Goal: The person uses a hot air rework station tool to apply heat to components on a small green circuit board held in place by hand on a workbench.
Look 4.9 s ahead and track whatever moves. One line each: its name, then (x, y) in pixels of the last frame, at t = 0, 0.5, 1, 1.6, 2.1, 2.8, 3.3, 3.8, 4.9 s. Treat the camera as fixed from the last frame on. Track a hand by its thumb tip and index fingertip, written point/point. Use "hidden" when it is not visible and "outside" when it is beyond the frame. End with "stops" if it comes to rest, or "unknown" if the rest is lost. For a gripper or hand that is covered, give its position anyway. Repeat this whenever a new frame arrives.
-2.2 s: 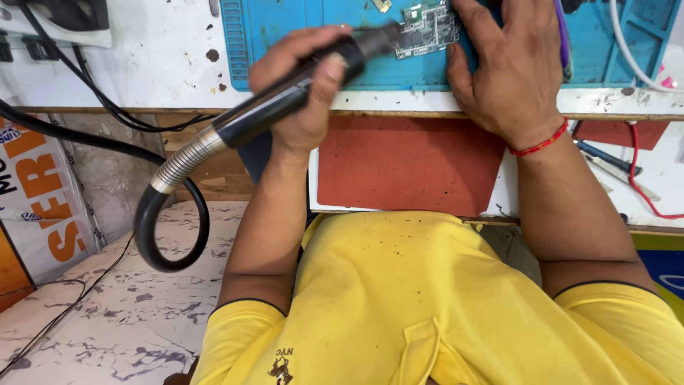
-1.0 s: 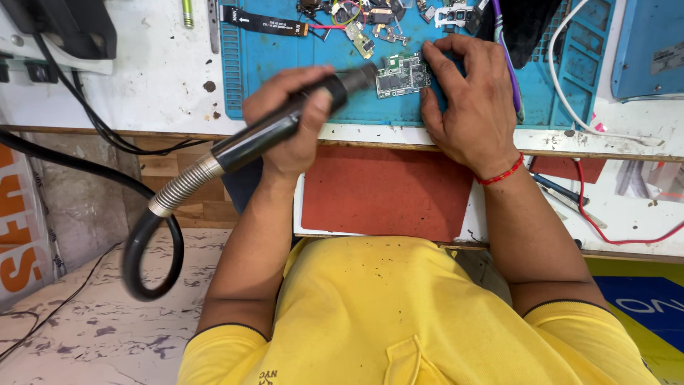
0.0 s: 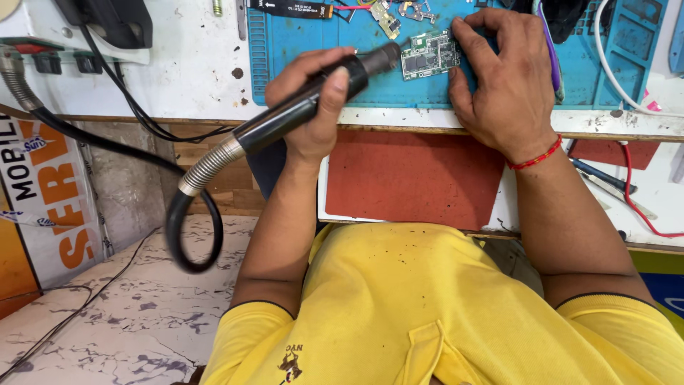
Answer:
left hand: (344, 77)/(342, 54) (352, 76)/(347, 52) (349, 80)/(350, 59) (360, 90)/(359, 66) (352, 77)/(347, 52) (346, 75)/(346, 54) (350, 74)/(346, 52) (348, 81)/(347, 59) (358, 91)/(355, 66)

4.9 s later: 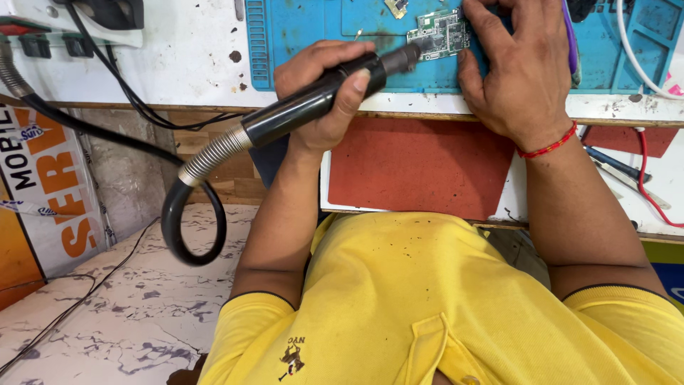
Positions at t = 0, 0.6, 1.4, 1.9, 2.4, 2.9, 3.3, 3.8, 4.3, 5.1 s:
left hand: (366, 79)/(362, 52) (362, 71)/(365, 51) (361, 69)/(361, 48) (358, 66)/(358, 45) (372, 78)/(371, 57) (368, 80)/(370, 60) (361, 75)/(366, 53) (361, 75)/(363, 53) (352, 60)/(349, 39) (374, 78)/(373, 58)
right hand: (473, 62)/(474, 13) (451, 67)/(464, 17) (460, 63)/(466, 18) (472, 54)/(476, 7) (472, 51)/(461, 13) (472, 54)/(469, 9) (476, 62)/(464, 13) (475, 63)/(466, 11) (466, 60)/(465, 10) (465, 62)/(465, 14)

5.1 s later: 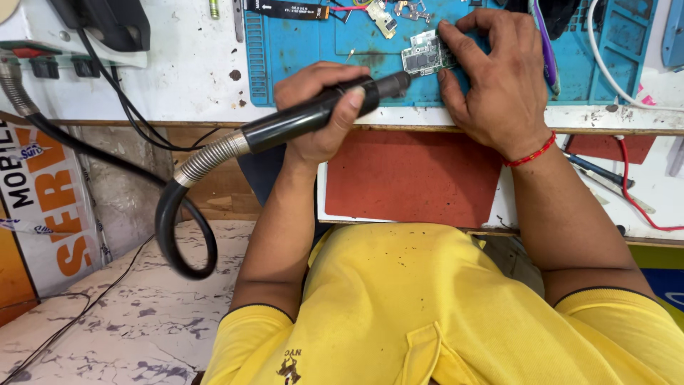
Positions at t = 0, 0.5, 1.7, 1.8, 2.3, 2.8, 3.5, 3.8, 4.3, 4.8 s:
black hot air gun handpiece: (313, 114) (312, 116) (313, 119) (301, 107) (309, 99) (317, 115) (320, 112) (309, 106) (310, 105) (313, 113)
left hand: (361, 94)/(360, 75) (357, 92)/(353, 71) (360, 99)/(357, 78) (336, 79)/(337, 59) (350, 76)/(346, 47) (365, 101)/(361, 70) (370, 94)/(362, 63) (355, 79)/(346, 50) (357, 85)/(352, 55) (365, 98)/(362, 69)

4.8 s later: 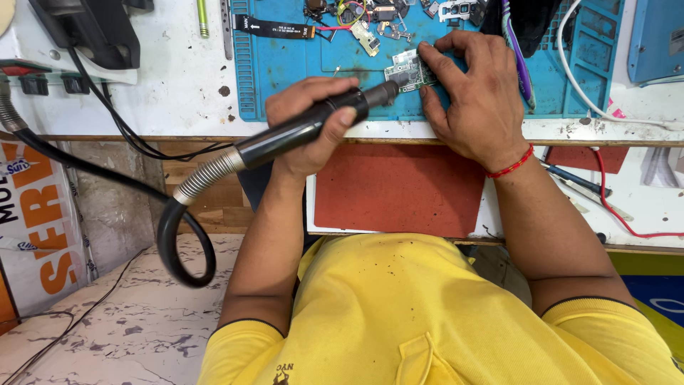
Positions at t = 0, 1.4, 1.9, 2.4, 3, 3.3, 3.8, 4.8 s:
left hand: (354, 113)/(350, 86) (343, 99)/(341, 75) (349, 108)/(345, 81) (350, 113)/(349, 86) (346, 101)/(340, 76) (333, 89)/(329, 64) (335, 90)/(333, 69) (364, 121)/(362, 83)

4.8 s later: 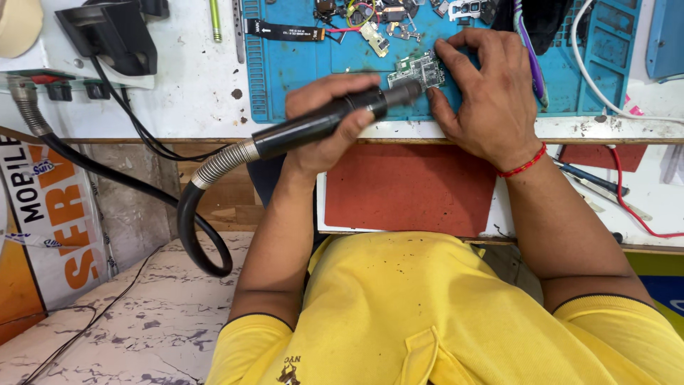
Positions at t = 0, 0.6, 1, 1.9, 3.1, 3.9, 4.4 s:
left hand: (371, 117)/(369, 81) (371, 112)/(367, 80) (360, 93)/(350, 62) (348, 97)/(341, 71) (348, 96)/(346, 74) (362, 113)/(359, 87) (362, 101)/(355, 75)

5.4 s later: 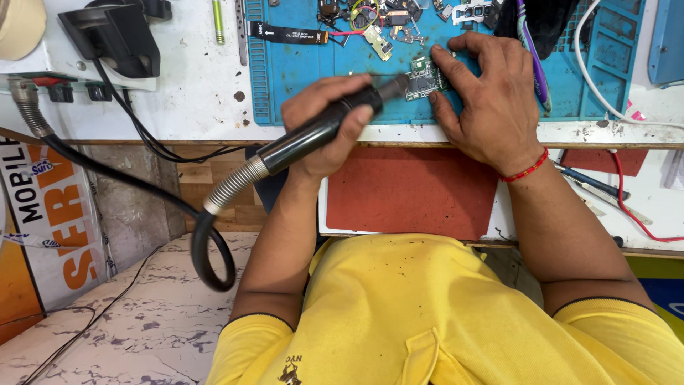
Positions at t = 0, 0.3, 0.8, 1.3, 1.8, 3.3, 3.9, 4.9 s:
left hand: (370, 112)/(362, 81) (366, 123)/(362, 93) (357, 111)/(351, 88) (356, 103)/(347, 78) (362, 108)/(359, 81) (363, 103)/(355, 76) (372, 111)/(365, 79) (364, 113)/(362, 81)
right hand: (440, 98)/(438, 57) (438, 97)/(438, 57) (438, 94)/(441, 53) (440, 93)/(441, 53) (439, 91)/(439, 51) (440, 92)/(443, 53) (444, 92)/(448, 47) (439, 97)/(441, 56)

